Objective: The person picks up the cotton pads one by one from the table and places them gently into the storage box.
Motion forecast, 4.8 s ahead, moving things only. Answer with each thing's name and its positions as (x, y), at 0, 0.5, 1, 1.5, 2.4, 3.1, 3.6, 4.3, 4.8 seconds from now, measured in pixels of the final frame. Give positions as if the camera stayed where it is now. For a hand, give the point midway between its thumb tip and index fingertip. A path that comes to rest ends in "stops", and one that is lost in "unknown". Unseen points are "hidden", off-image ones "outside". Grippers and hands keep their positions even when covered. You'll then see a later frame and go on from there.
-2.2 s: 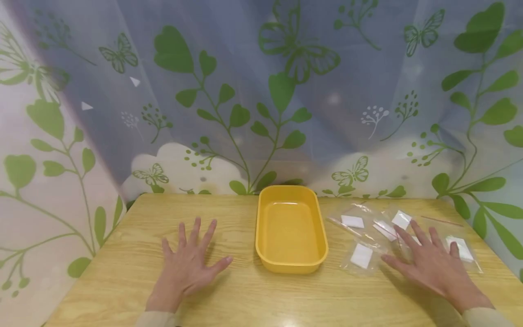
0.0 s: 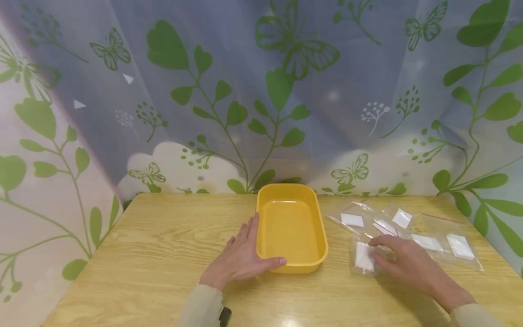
small clear bag with cotton pad: (364, 256) (361, 245) (345, 233) (323, 229) (296, 232) (296, 244) stops
right hand: (364, 247) (363, 237) (347, 225) (326, 222) (299, 224) (298, 221) (307, 216) (333, 215) (344, 210)

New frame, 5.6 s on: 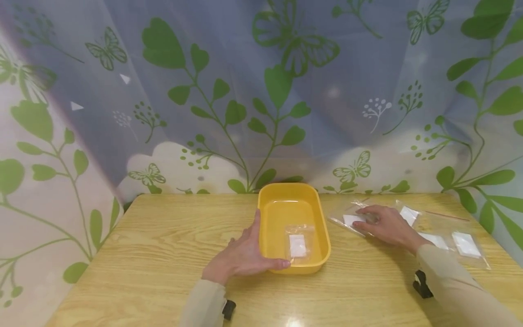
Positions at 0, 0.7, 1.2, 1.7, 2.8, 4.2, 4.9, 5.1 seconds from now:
clear zip bag with cotton pad: (353, 221) (352, 224) (352, 221) (350, 221) (347, 214) (292, 222) (285, 230) (285, 232)
right hand: (350, 214) (352, 219) (352, 216) (352, 217) (350, 210) (297, 216) (289, 223) (290, 223)

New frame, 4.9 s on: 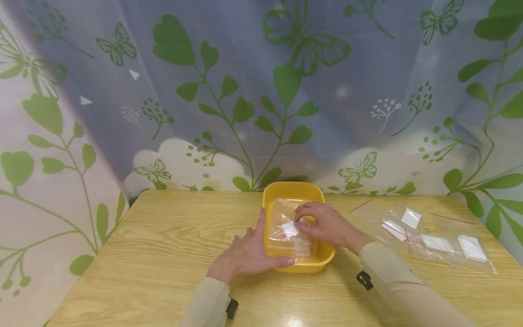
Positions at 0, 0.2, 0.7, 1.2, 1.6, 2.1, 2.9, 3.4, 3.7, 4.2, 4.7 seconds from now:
right hand: (294, 222) (294, 222) (296, 218) (312, 209) (327, 210) (342, 211) (365, 215) (377, 214) (386, 211) (391, 218) (391, 223)

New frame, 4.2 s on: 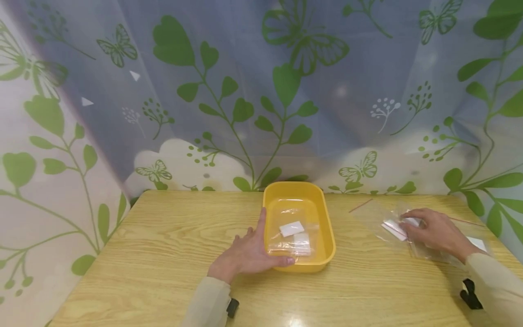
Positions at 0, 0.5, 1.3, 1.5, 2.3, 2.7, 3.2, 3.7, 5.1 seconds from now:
clear zip bag with square cotton pad: (409, 222) (406, 223) (397, 224) (393, 223) (375, 222) (366, 221) (350, 220) (332, 219) (301, 221)
right hand: (392, 217) (392, 222) (383, 218) (377, 216) (364, 214) (356, 214) (344, 213) (329, 214) (297, 216)

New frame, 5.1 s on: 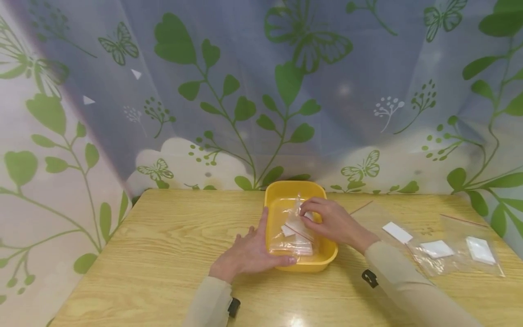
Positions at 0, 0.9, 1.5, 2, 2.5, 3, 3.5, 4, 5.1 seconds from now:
right hand: (299, 216) (297, 215) (310, 211) (326, 212) (341, 212) (355, 213) (367, 216) (373, 222) (380, 232)

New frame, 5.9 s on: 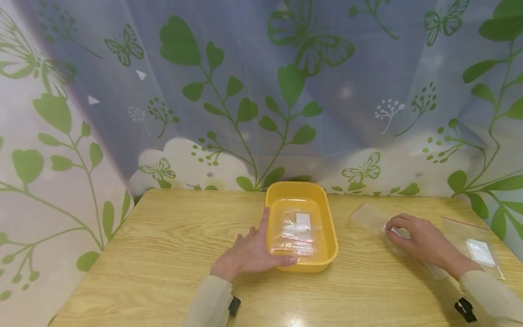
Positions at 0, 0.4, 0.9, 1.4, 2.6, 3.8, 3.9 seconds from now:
large clear zip bag with cotton pad: (391, 231) (383, 227) (378, 224) (373, 221) (344, 213) (311, 213) (307, 212)
right hand: (380, 230) (375, 226) (370, 222) (366, 221) (340, 214) (309, 211) (304, 210)

